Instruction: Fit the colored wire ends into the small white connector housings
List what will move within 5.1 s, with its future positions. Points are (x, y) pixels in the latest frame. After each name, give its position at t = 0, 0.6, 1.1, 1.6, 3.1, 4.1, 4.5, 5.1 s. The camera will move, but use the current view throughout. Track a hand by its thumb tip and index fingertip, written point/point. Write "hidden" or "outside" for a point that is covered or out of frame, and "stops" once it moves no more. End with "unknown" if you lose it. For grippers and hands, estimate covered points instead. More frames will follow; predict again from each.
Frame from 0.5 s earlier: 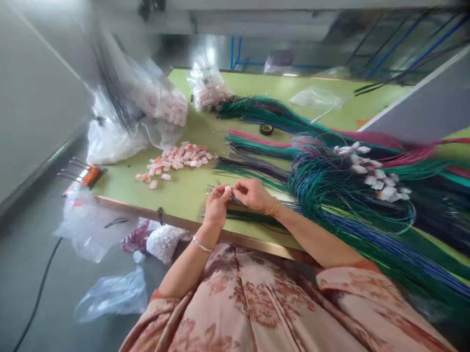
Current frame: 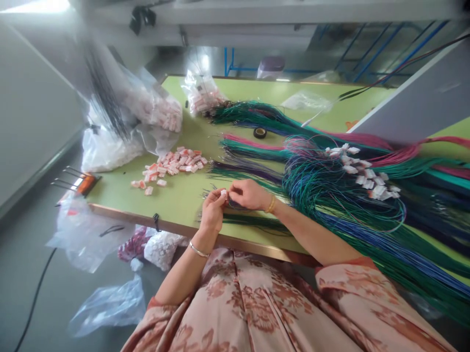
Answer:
white connector housing with wires: (224, 194) (224, 194) (226, 186) (230, 186) (230, 188) (229, 186) (230, 178) (231, 179)
thin dark wire: hidden (227, 157) (234, 181) (236, 187) hidden hidden hidden hidden
thin teal wire: hidden hidden hidden hidden hidden (228, 153) (236, 175) (238, 179)
left hand: (228, 193)/(224, 192) (227, 193)/(225, 192) (230, 187)/(227, 185) (233, 187)/(230, 185) (233, 186)/(230, 185) (231, 185)/(229, 184) (233, 179)/(229, 176) (234, 180)/(230, 177)
right hand: (230, 193)/(231, 196) (232, 159)/(231, 161) (237, 183)/(238, 185) (238, 190)/(240, 192) (249, 157)/(248, 159) (231, 158)/(231, 159) (238, 178)/(239, 178) (242, 182)/(241, 182)

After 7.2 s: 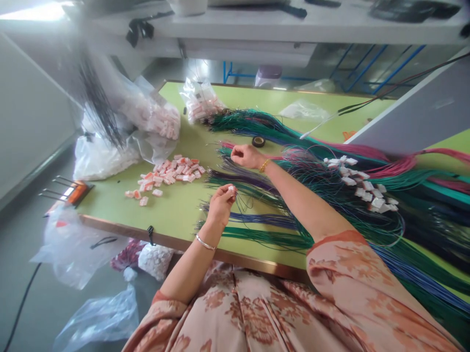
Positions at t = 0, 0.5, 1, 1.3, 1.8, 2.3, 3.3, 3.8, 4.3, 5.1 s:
white connector housing with wires: (231, 189) (233, 184) (236, 184) stops
thin teal wire: (231, 156) (240, 181) (242, 183) (242, 183) (243, 183) (250, 178) hidden hidden hidden hidden
thin pink wire: hidden hidden hidden hidden hidden hidden (232, 143) (235, 165) (243, 181) (243, 182)
left hand: (235, 189)/(232, 187) (237, 183)/(232, 182) (240, 183)/(235, 182) stops
right hand: (233, 159)/(233, 161) (243, 183)/(244, 185) (245, 184)/(246, 186) (244, 184)/(244, 186) (246, 184)/(245, 187) (245, 150)/(243, 152) (235, 142)/(236, 144) (238, 167)/(238, 167) (247, 183)/(248, 183) (246, 184)/(246, 184)

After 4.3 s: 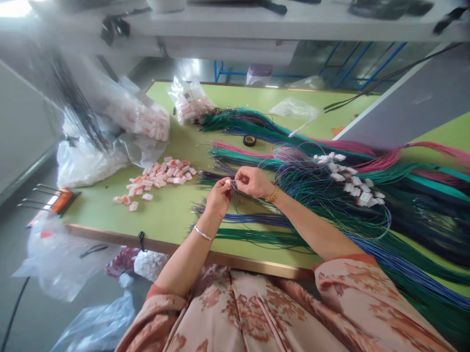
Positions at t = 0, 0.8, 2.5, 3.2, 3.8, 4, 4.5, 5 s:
white connector housing with wires: (228, 182) (229, 184) (351, 143) hidden hidden hidden hidden hidden
white and orange connector housing: (133, 206) (133, 206) (133, 206) (140, 209) (145, 211) (142, 217) (176, 220) (192, 225)
thin green wire: hidden hidden hidden hidden hidden (209, 223) (193, 224) (201, 226)
left hand: (233, 182)/(228, 179) (233, 184)/(228, 182) (219, 177)/(223, 173) (132, 206)/(137, 202) (143, 217)/(152, 207) (145, 218)/(147, 215) (179, 221)/(180, 212) (193, 223)/(194, 217)
right hand: (238, 184)/(238, 184) (237, 185)/(237, 185) (332, 156)/(340, 147) (276, 194)/(275, 192) (211, 227)/(212, 227) (212, 225)/(212, 225) (196, 228)/(198, 229) (204, 229)/(207, 230)

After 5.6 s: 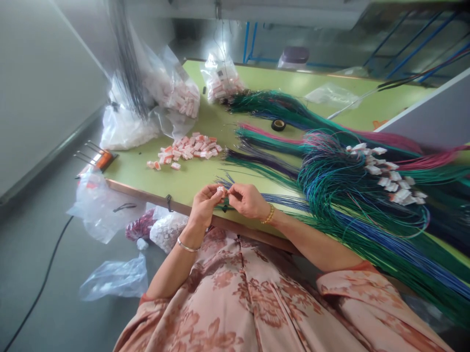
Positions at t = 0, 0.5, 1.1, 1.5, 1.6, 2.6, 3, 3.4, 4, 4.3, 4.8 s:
white and orange connector housing: (221, 191) (219, 194) (220, 193) (221, 194) (221, 194) (229, 188) (231, 188) (230, 190) (225, 189) (225, 185) (232, 183)
thin blue wire: hidden hidden (237, 183) (229, 181) (231, 179) (235, 191) (235, 191) (233, 193) hidden hidden hidden
thin green wire: hidden hidden hidden hidden hidden hidden hidden hidden (226, 167) (228, 171) (238, 187)
left hand: (226, 190)/(222, 188) (223, 194)/(220, 192) (224, 192)/(222, 190) (226, 194)/(223, 191) (225, 194)/(224, 191) (230, 188)/(228, 184) (234, 189)/(231, 187) (233, 189)/(228, 188) (227, 187)/(225, 185) (227, 185)/(226, 183) (233, 184)/(230, 180)
right hand: (229, 197)/(230, 200) (236, 187)/(237, 188) (240, 184)/(238, 185) (232, 180)/(233, 182) (232, 179)/(233, 180) (239, 195)/(239, 196) (237, 194)/(238, 197) (235, 196)/(236, 199) (230, 168)/(229, 170) (231, 169)/(231, 171) (241, 189)/(243, 193)

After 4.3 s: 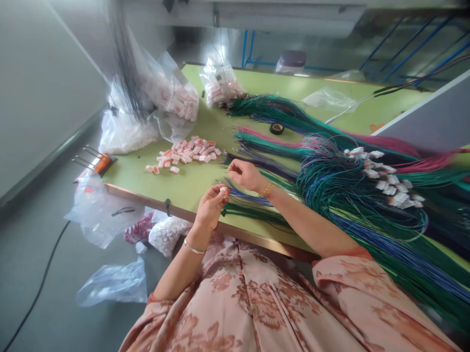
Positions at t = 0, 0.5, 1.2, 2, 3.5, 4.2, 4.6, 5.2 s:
white and orange connector housing: (224, 191) (230, 188) (232, 190) (234, 189) (229, 185) (236, 183) stops
thin green wire: (227, 175) (237, 191) (239, 194) (238, 192) hidden hidden hidden hidden
thin black wire: hidden hidden hidden hidden (229, 163) (242, 186) stops
left hand: (226, 190)/(224, 188) (232, 189)/(229, 185) (234, 191)/(231, 187) (239, 188)/(235, 187) (232, 184)/(230, 182) (237, 183)/(235, 180) (240, 185)/(236, 184) (242, 183)/(237, 182)
right hand: (230, 174)/(230, 175) (239, 194)/(242, 197) (240, 196)/(242, 200) (239, 195)/(241, 199) (230, 165)/(231, 166) (245, 188)/(246, 190) stops

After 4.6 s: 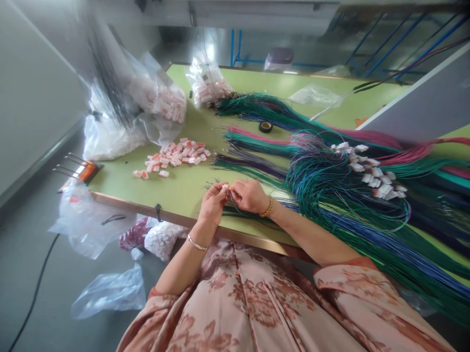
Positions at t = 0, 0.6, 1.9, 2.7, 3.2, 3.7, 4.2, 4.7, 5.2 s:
white and orange connector housing: (225, 188) (227, 186) (228, 185) (229, 177) (231, 178) (233, 179) (231, 177) (231, 178) (229, 172)
thin dark wire: hidden hidden (233, 150) (236, 177) (236, 180) (237, 180) hidden hidden hidden
thin teal wire: hidden hidden hidden hidden hidden hidden hidden (247, 136) (235, 161)
left hand: (229, 187)/(226, 186) (231, 185)/(227, 184) (231, 183)/(229, 182) (232, 177)/(228, 174) (235, 178)/(232, 177) (238, 177)/(234, 177) (234, 175)/(231, 175) (234, 175)/(231, 175) (232, 171)/(229, 170)
right hand: (231, 192)/(232, 195) (233, 189)/(233, 193) (235, 152)/(235, 154) (237, 180)/(239, 182) (236, 183)/(239, 184) (238, 182)/(239, 184) (242, 148)/(241, 149) (249, 138)/(251, 141) (238, 164)/(238, 165)

